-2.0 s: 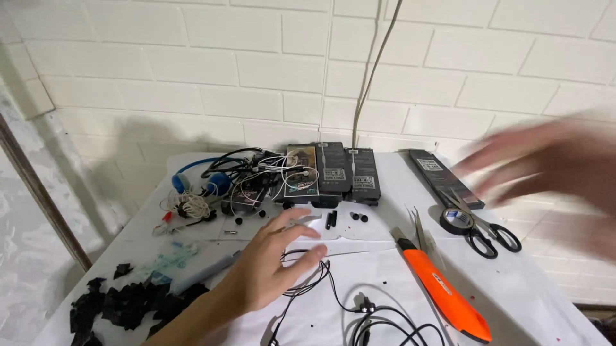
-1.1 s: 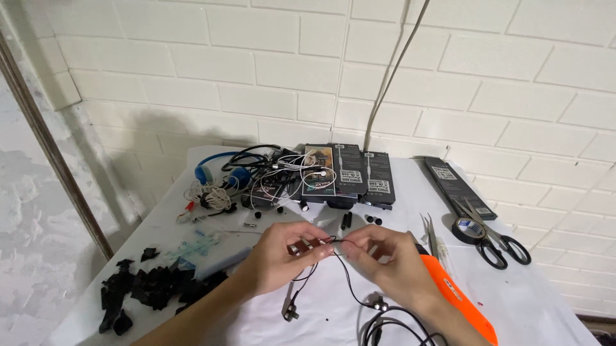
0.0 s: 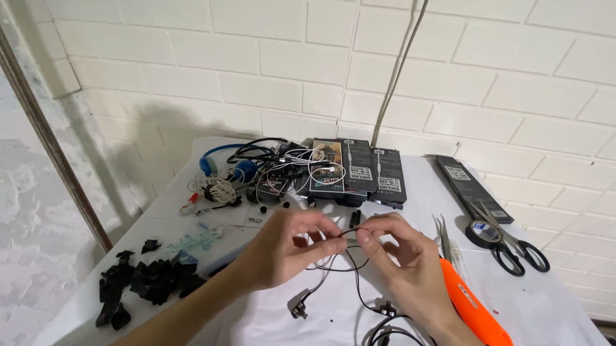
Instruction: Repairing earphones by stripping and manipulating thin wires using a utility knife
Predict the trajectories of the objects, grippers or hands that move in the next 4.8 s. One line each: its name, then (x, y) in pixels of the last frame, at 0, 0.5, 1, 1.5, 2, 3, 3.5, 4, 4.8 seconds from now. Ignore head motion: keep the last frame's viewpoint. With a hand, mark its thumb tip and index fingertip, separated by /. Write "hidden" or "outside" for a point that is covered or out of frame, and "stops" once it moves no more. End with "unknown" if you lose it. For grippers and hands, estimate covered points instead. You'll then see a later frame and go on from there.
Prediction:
black earbuds with thin wires: (335, 256) (298, 250) (254, 227) (306, 292) (317, 294) (340, 239) (284, 206) (333, 251) (353, 235)
left hand: (342, 247)/(341, 245) (233, 139)/(241, 146) (224, 129)/(237, 135) (341, 270)/(340, 268) (342, 257)/(343, 251) (326, 246)/(308, 274) (280, 177)/(279, 199) (328, 222)/(332, 246) (346, 241)/(331, 271)
right hand: (359, 236)/(353, 228) (327, 303)/(326, 303) (351, 254)/(344, 273) (346, 260)/(345, 263) (351, 253)/(351, 259) (430, 197)/(424, 207) (426, 209)/(423, 225) (385, 246)/(358, 219) (432, 204)/(429, 229)

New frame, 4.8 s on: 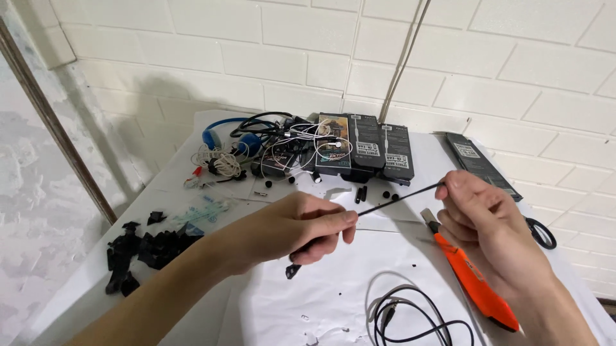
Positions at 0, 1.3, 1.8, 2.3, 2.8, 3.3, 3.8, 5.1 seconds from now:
black earbuds with thin wires: (364, 212) (341, 216) (339, 201) (317, 208) (299, 214) (304, 223) (281, 214) (281, 214)
black cable with audio plug: (416, 317) (416, 317) (416, 317) (416, 317) (407, 322) (392, 289) (392, 278) (382, 275)
left hand: (357, 218)/(341, 248) (339, 219)/(352, 218) (329, 181)/(354, 189) (297, 165)/(306, 192) (324, 211)/(303, 221) (318, 201)/(294, 206) (319, 194)/(292, 203) (353, 231)/(346, 268)
right hand: (447, 182)/(442, 208) (353, 247)/(339, 242) (347, 246)/(337, 255) (377, 228)/(367, 240) (388, 292)/(395, 292) (389, 243)/(388, 238) (392, 229)/(389, 223) (493, 170)/(480, 172)

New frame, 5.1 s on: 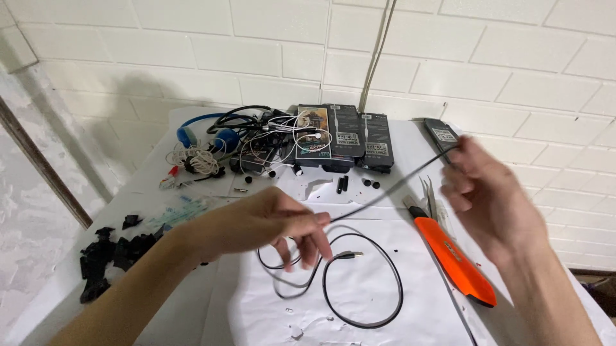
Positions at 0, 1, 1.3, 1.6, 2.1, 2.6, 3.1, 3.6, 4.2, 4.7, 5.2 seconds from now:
small clear-handled blade tool: (444, 214) hidden hidden (376, 210) (394, 221) (383, 226) (387, 222) (388, 222) (372, 241) (381, 238) (378, 239)
left hand: (328, 219)/(325, 257) (329, 221)/(341, 225) (334, 226)/(341, 222) (338, 228)/(344, 233) (343, 232)/(355, 235) (345, 240)/(355, 239) (347, 246)/(359, 245) (348, 253)/(361, 254) (346, 249)/(353, 255) (342, 244)/(349, 234) (329, 211)/(328, 215)
right hand: (462, 151)/(450, 154) (430, 207)/(449, 214) (442, 183)/(449, 189) (359, 206)/(351, 196) (424, 185)/(369, 212) (429, 194)/(355, 225) (432, 188)/(361, 220) (432, 180)/(364, 215) (403, 202)/(343, 235) (413, 203)/(354, 235) (411, 202)/(350, 238)

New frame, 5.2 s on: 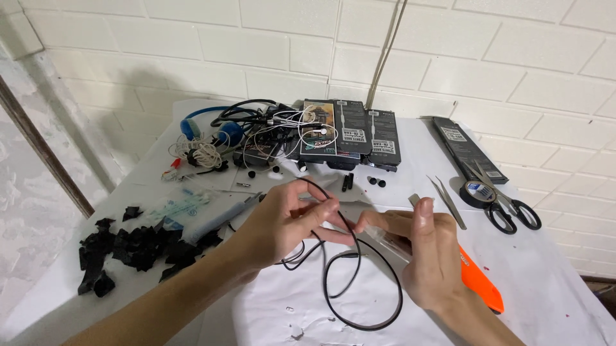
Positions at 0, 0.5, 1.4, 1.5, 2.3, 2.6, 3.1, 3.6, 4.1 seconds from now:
black cable with audio plug: (348, 261) (347, 258) (345, 266) (343, 269) (345, 268) (346, 268) (347, 264) (347, 258) (347, 275)
small clear-handled blade tool: (387, 241) (386, 240) (378, 233) (375, 237) (392, 240) (397, 237) (391, 235) (380, 235) (370, 243)
left hand: (335, 210)/(334, 215) (323, 188)/(322, 198) (313, 168)/(291, 121) (340, 210)/(341, 182) (337, 208)/(338, 220) (333, 204)/(335, 215) (321, 187)/(328, 199) (307, 171)/(314, 183) (347, 232)/(349, 223)
right hand: (426, 205)/(357, 240) (429, 203)/(356, 232) (355, 228)/(355, 217) (354, 233)/(353, 221) (438, 216)/(361, 225) (441, 208)/(367, 233) (427, 201)/(363, 226) (357, 220)/(355, 219) (345, 239)/(341, 230)

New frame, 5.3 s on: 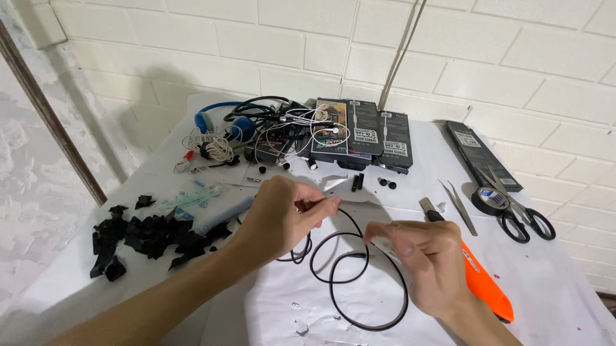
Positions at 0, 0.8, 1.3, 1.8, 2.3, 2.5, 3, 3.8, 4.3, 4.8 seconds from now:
black cable with audio plug: (352, 264) (358, 268) (361, 269) (360, 261) (359, 270) (363, 267) (361, 265) (352, 264) (375, 256) (366, 241)
small clear-handled blade tool: (385, 247) (390, 238) (398, 253) (398, 239) (383, 240) (400, 235) (391, 256) (379, 249) (403, 247) (404, 251)
left hand: (341, 201)/(319, 227) (358, 226)/(358, 224) (355, 219)/(334, 237) (338, 206)/(332, 217) (357, 228)/(366, 196) (353, 221)/(358, 211) (349, 219)/(343, 225) (351, 228)/(373, 201) (358, 233)/(354, 237) (347, 211)/(345, 227)
right hand: (398, 232)/(371, 244) (399, 237)/(365, 232) (413, 232)/(371, 239) (409, 221)/(384, 241) (363, 238)/(357, 234) (384, 224)/(368, 226) (422, 244)/(363, 252) (355, 245)/(353, 251) (437, 245)/(373, 237) (440, 237)/(373, 241)

